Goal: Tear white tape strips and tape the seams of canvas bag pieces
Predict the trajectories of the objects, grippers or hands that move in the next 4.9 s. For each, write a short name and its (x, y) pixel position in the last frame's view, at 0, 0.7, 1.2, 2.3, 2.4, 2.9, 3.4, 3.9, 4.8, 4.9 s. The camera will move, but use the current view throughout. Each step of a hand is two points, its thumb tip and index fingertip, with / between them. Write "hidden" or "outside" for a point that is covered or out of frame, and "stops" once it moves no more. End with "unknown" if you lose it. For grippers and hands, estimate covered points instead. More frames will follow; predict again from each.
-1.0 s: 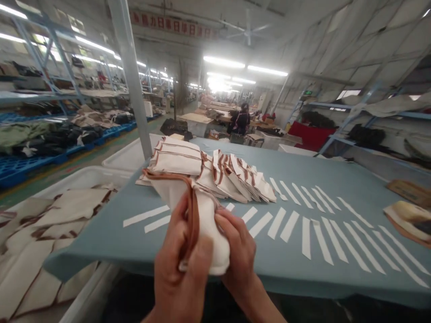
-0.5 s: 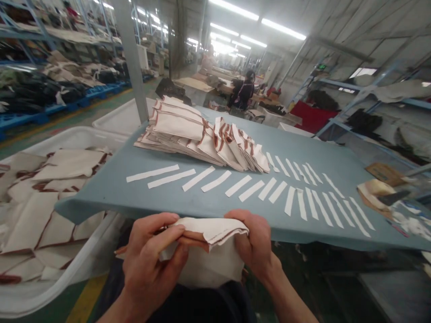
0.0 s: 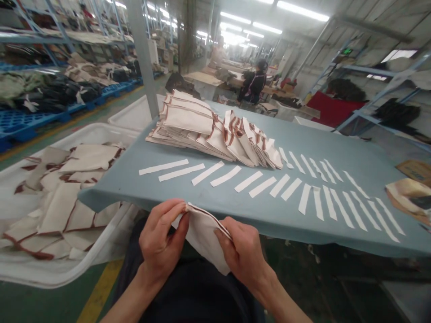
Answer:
cream canvas bag piece with brown lining: (205, 235) (214, 247) (216, 247) (202, 218) (201, 218) (189, 225) (184, 235) (182, 234) (171, 221) (171, 222)
left hand: (184, 213)/(189, 208) (207, 241)/(211, 249) (209, 236)/(208, 249) (201, 214)/(203, 223) (200, 213)/(202, 222) (189, 214)/(189, 227) (182, 216)/(181, 230) (173, 213)/(168, 229) (166, 201)/(163, 203) (168, 200)/(166, 200)
right hand: (216, 229)/(214, 241) (219, 255)/(221, 247) (211, 232)/(213, 238) (205, 214)/(206, 219) (204, 213)/(205, 219) (195, 217)/(193, 220) (185, 229)/(187, 241) (183, 178)/(186, 182) (169, 160)/(169, 160) (172, 164)/(172, 160)

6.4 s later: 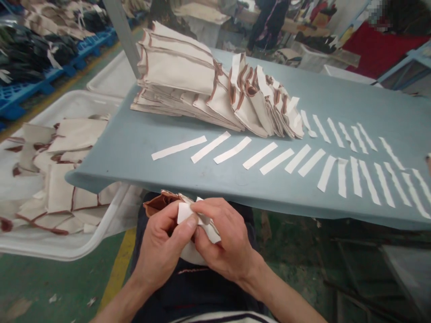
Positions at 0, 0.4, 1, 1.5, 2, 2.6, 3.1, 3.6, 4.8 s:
cream canvas bag piece with brown lining: (189, 240) (189, 238) (192, 235) (189, 224) (186, 229) (192, 220) (199, 236) (196, 244) (198, 240)
white tape strip: (199, 221) (196, 211) (222, 235) (207, 232) (199, 218) (205, 229) (198, 242) (197, 244) (187, 246)
left hand: (197, 215)/(197, 225) (190, 225)/(200, 225) (190, 221)/(193, 230) (190, 209)/(201, 211) (187, 215)/(197, 215) (199, 213)/(198, 219) (189, 218)/(190, 230) (185, 218)/(188, 233) (183, 219)/(193, 221)
right hand: (198, 224)/(186, 213) (195, 208)/(189, 213) (210, 213)/(212, 229) (204, 212)/(206, 220) (197, 211)/(199, 217) (197, 207)/(203, 211) (191, 217)/(201, 220) (200, 200)/(203, 203) (188, 217)/(200, 223)

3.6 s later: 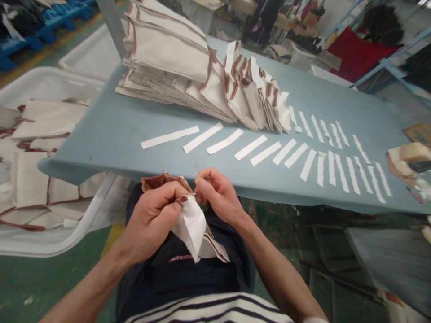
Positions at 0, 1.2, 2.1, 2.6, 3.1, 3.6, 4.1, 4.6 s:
cream canvas bag piece with brown lining: (192, 226) (193, 223) (194, 218) (197, 223) (183, 225) (207, 233) (201, 228) (195, 227)
white tape strip: (193, 226) (183, 228) (191, 243) (188, 266) (136, 222) hidden hidden hidden
left hand: (181, 201)/(184, 216) (177, 205)/(188, 206) (190, 213)/(166, 229) (188, 226)/(169, 245) (144, 182)/(126, 202) (199, 180)/(182, 202) (213, 196)/(194, 208) (199, 200)/(190, 208)
right hand: (196, 183)/(199, 188) (184, 200)/(196, 208) (199, 216)/(203, 219) (196, 244)/(211, 221) (198, 230)/(229, 198) (191, 220)/(233, 195) (199, 215)/(216, 199) (201, 201)/(207, 200)

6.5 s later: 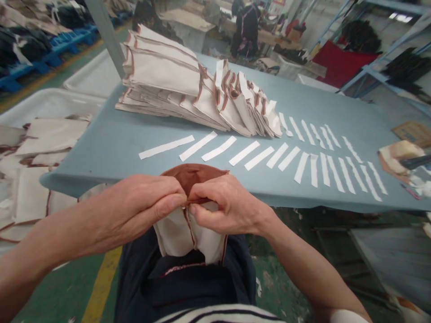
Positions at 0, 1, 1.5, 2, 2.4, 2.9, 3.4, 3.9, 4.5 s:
cream canvas bag piece with brown lining: (190, 220) (179, 233) (206, 225) (201, 228) (201, 225) (191, 225) (181, 235) (185, 233) (203, 228)
right hand: (196, 206)/(202, 215) (194, 212)/(210, 207) (184, 232)/(206, 209) (189, 219)/(208, 206) (201, 199)/(206, 204) (202, 188)/(199, 195) (195, 201)/(192, 210) (192, 201)/(188, 205) (201, 206)/(211, 205)

